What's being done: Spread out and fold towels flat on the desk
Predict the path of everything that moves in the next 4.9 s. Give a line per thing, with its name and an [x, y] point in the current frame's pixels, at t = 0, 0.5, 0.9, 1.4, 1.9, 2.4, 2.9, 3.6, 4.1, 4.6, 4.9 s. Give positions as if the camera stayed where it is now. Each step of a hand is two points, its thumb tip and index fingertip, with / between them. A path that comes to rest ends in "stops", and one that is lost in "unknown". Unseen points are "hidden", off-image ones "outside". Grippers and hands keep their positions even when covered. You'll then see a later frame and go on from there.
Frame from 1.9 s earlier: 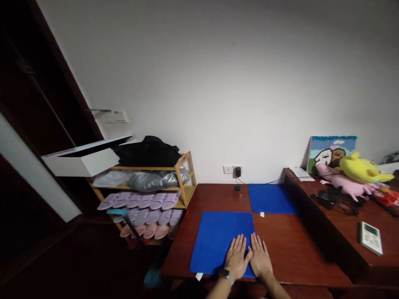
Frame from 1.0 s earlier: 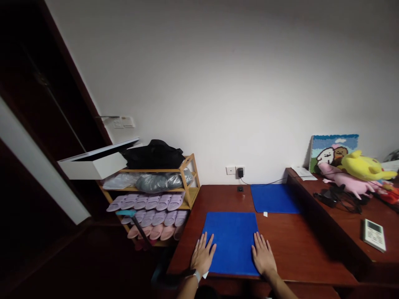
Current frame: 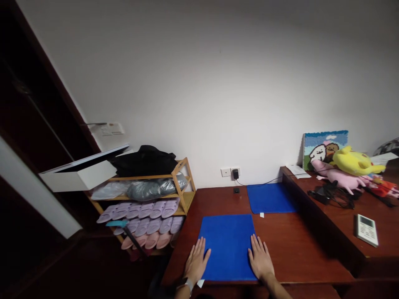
left hand: [210, 250]/[206, 236] [206, 251]/[203, 238] [206, 251]/[203, 238] [214, 241]/[211, 229] [238, 239]/[237, 227] [209, 234]/[205, 225] [209, 234]/[205, 225] [218, 225]/[214, 216] [232, 222]/[229, 214] [214, 218]/[209, 212] [203, 221]/[198, 216]
right hand: [249, 248]/[252, 236] [249, 249]/[251, 237] [246, 234]/[249, 224] [246, 234]/[249, 224] [246, 236]/[249, 226] [245, 235]/[249, 226] [243, 223]/[247, 215] stops

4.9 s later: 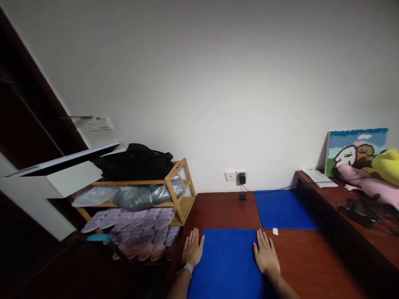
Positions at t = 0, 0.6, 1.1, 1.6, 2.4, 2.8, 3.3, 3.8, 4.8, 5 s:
blue square towel: [229, 266] [230, 261] [230, 263] [231, 264] [230, 264] [232, 266] [231, 265] [230, 270] [232, 274] [231, 275]
left hand: [203, 236]/[197, 228] [251, 243]/[250, 229] [214, 235]/[210, 225] [228, 243]/[226, 229] [212, 247]/[208, 233] unknown

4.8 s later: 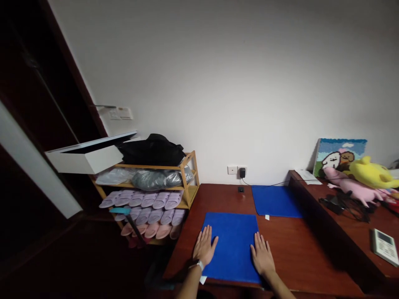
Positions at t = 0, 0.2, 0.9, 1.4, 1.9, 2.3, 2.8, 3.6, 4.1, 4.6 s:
left hand: [217, 238]/[211, 226] [217, 236]/[211, 226] [220, 245]/[215, 231] [212, 245]/[207, 232] [235, 252]/[232, 234] [238, 260]/[238, 242] [216, 259]/[213, 241] [214, 259]/[213, 242] [204, 252]/[200, 237] [247, 255]/[246, 240]
right hand: [251, 245]/[256, 235] [252, 245]/[256, 234] [251, 246]/[256, 234] [255, 249]/[259, 237] [255, 259]/[257, 245] [255, 259]/[256, 245] [255, 260]/[257, 246] [253, 255]/[256, 242] stops

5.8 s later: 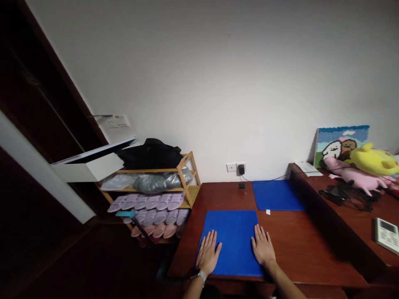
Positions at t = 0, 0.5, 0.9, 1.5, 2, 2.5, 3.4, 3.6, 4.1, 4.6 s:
right hand: [252, 237]/[256, 226] [253, 238]/[254, 226] [252, 237]/[255, 226] [251, 232]/[255, 223] [251, 227]/[254, 218] [250, 227]/[254, 218] [249, 222]/[252, 214] [247, 218]/[251, 211] stops

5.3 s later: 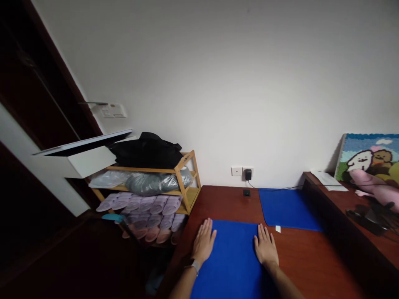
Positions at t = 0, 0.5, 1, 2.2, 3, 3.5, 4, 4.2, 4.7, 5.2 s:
left hand: [215, 233]/[212, 220] [196, 247]/[195, 236] [194, 246]/[196, 237] [261, 270]/[260, 251] [211, 263]/[207, 246] [234, 273]/[233, 252] [213, 287]/[209, 263] [199, 290]/[198, 266] [200, 291]/[198, 267] [198, 291]/[197, 270]
right hand: [256, 236]/[259, 226] [256, 236]/[260, 225] [259, 235]/[262, 225] [259, 267]/[259, 250] [259, 276]/[263, 258] [260, 291]/[263, 270] [260, 294]/[264, 271] [260, 294]/[264, 272] [264, 270]/[266, 253] [258, 257]/[261, 242]

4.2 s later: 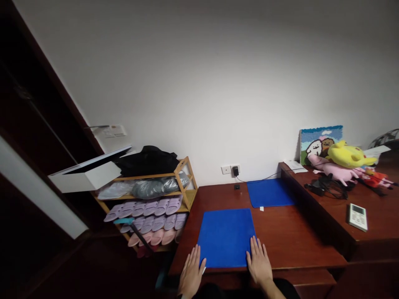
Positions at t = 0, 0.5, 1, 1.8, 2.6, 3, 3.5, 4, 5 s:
left hand: [203, 260]/[200, 245] [203, 261]/[200, 245] [201, 262]/[199, 246] [246, 234]/[244, 223] [210, 238]/[206, 227] [210, 239]/[206, 227] [213, 236]/[209, 224] [233, 225]/[231, 214] [213, 223]/[208, 215]
right hand: [247, 252]/[250, 238] [248, 236]/[251, 226] [245, 229]/[248, 220] [245, 233]/[244, 223] [245, 231]/[247, 221] [242, 221]/[246, 213] [242, 222]/[247, 214] [242, 223]/[246, 215] [241, 217]/[245, 209]

